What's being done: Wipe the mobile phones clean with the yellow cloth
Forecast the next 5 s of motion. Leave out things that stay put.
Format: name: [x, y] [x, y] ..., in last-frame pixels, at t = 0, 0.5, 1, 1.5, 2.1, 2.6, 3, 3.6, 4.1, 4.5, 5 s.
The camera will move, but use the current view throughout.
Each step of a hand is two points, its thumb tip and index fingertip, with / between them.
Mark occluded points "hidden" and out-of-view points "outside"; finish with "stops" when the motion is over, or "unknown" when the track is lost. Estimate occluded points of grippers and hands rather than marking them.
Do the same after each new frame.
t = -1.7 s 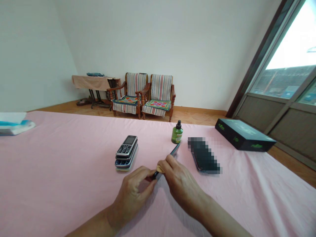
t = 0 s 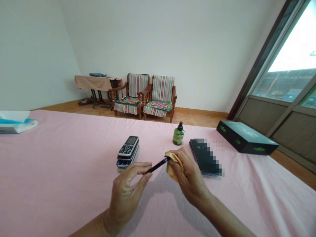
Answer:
yellow cloth: [173, 165] [166, 162] [154, 171] [162, 164] [182, 183] [177, 179] [167, 186] [182, 189] [175, 183] [176, 179] [176, 179]
dark blue smartphone: [159, 165] [165, 165] [167, 163] [165, 163] [169, 167] [174, 172] [176, 175] [170, 175] [168, 174] stops
left hand: [148, 172]/[151, 171] [152, 174]/[155, 172] [152, 174]/[155, 173] [151, 175]/[155, 172] [153, 176]/[160, 171] [159, 182]/[165, 177] [161, 187]/[168, 185] [158, 194]/[163, 189] [163, 199]/[167, 198] [161, 192]/[164, 186] [163, 197]/[160, 194]
right hand: [172, 159]/[165, 158] [172, 176]/[165, 161] [161, 186]/[152, 168] [168, 179]/[159, 164] [186, 177]/[177, 171] [180, 195]/[173, 183] [172, 203]/[163, 197] [181, 192]/[173, 191] [173, 184]/[167, 185] [174, 180]/[169, 179] [175, 182]/[169, 180]

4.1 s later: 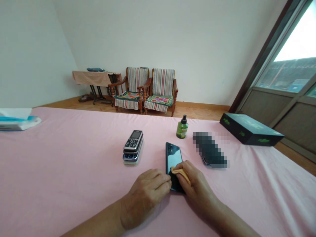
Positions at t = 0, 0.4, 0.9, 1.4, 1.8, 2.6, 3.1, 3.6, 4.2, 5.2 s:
yellow cloth: [181, 174] [182, 170] [182, 170] [183, 180] [181, 177] [181, 177] [182, 189] [178, 170] [172, 154] [173, 158]
dark blue smartphone: [174, 166] [174, 163] [174, 164] [173, 170] [173, 167] [173, 166] [174, 165] [176, 178] [175, 177] [173, 172]
left hand: [170, 189]/[174, 188] [168, 182]/[171, 177] [170, 187]/[167, 184] [170, 198]/[165, 191] [170, 190]/[166, 184] [166, 190]/[174, 186] [167, 195]/[173, 192] [167, 210]/[173, 208] [168, 203]/[173, 204] [165, 198]/[174, 194]
right hand: [178, 174]/[173, 176] [180, 171]/[174, 170] [180, 173]/[175, 171] [179, 181]/[176, 181] [178, 179]/[176, 181] [178, 179]/[175, 179] [176, 189]/[175, 191] [178, 172]/[172, 176] [172, 154]/[168, 158] [174, 159]/[170, 163]

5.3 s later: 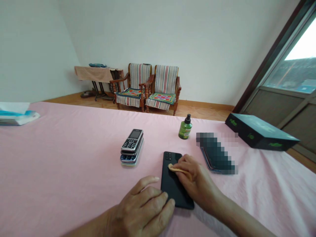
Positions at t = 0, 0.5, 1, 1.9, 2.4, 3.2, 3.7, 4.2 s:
yellow cloth: [177, 169] [187, 183] [172, 148] [171, 152] [168, 155] [175, 160] [178, 155] [171, 152]
dark blue smartphone: [176, 180] [174, 176] [172, 172] [174, 179] [175, 181] [177, 181] stops
left hand: [165, 212]/[176, 207] [165, 211]/[175, 205] [160, 202]/[170, 196] [164, 208]/[173, 198] [163, 211]/[174, 200] [166, 210]/[176, 203] [165, 208]/[176, 201] [165, 208]/[176, 200]
right hand: [177, 171]/[171, 177] [183, 184]/[174, 184] [172, 148]/[168, 153] [173, 152]/[167, 154] [170, 155]/[163, 157] [176, 162]/[170, 165] [180, 156]/[175, 160] [176, 154]/[166, 153]

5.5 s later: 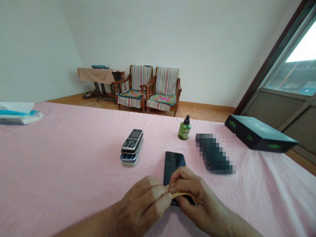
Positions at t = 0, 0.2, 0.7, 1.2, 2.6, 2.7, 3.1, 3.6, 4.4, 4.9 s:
yellow cloth: [179, 194] [179, 199] [178, 205] [189, 168] [193, 157] [205, 159] [242, 158] [241, 160] [231, 157] [231, 156]
dark blue smartphone: [175, 170] [175, 170] [175, 166] [175, 168] [165, 152] [165, 152] [167, 153] [201, 165] [182, 161] [191, 182]
left hand: [165, 208]/[174, 201] [165, 208]/[175, 200] [164, 194]/[169, 191] [164, 183]/[168, 171] [162, 159]/[164, 158] [160, 156]/[161, 159] [161, 156]/[160, 160] [193, 166]/[193, 173] [169, 175]/[173, 172] [193, 210]/[193, 200]
right hand: [179, 197]/[166, 205] [184, 202]/[170, 212] [181, 203]/[173, 213] [189, 166]/[186, 170] [191, 155]/[188, 159] [201, 154]/[198, 156] [242, 152]/[240, 148] [240, 151]/[237, 150] [232, 153]/[227, 150] [231, 153]/[227, 150]

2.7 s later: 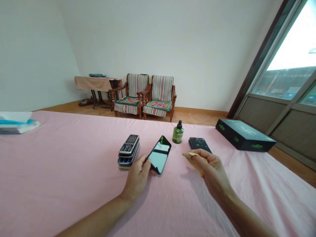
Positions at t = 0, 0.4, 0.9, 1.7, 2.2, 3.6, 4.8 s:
yellow cloth: [194, 159] [228, 157] [227, 159] [219, 157] [219, 156] [215, 155] [212, 157]
dark blue smartphone: [159, 155] [161, 156] [190, 164] [174, 162] [183, 180] [182, 178] [182, 176]
left hand: [155, 158]/[156, 161] [156, 159]/[155, 162] [183, 164]/[184, 172] [162, 174]/[167, 172] [184, 205]/[184, 197] [181, 203]/[179, 173] [176, 198]/[179, 174]
right hand: [189, 154]/[188, 156] [227, 152]/[226, 149] [226, 151]/[224, 151] [219, 154]/[216, 150] [218, 154]/[215, 151] [216, 156]/[211, 155] [205, 163]/[215, 147]

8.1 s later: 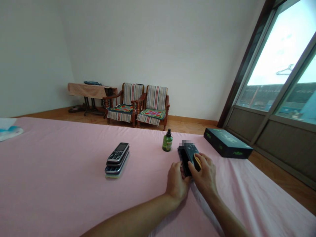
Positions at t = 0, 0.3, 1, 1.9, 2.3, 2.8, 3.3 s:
yellow cloth: [197, 159] [193, 160] [196, 158] [154, 183] [160, 182] [172, 176] [171, 176]
black and silver keypad phone: [118, 153] [118, 153] [118, 153] [119, 154] [119, 153] [145, 174] [153, 192]
left hand: [190, 178]/[189, 168] [187, 176]/[189, 169] [180, 182]/[181, 161] [124, 158]/[118, 143] [119, 155]/[116, 144] [141, 181]/[146, 163] [156, 213]/[155, 174]
right hand: [191, 161]/[194, 155] [187, 164]/[191, 156] [200, 161]/[195, 154] [156, 181]/[152, 180] [155, 180]/[152, 179] [168, 169]/[165, 169] [167, 169]/[164, 169]

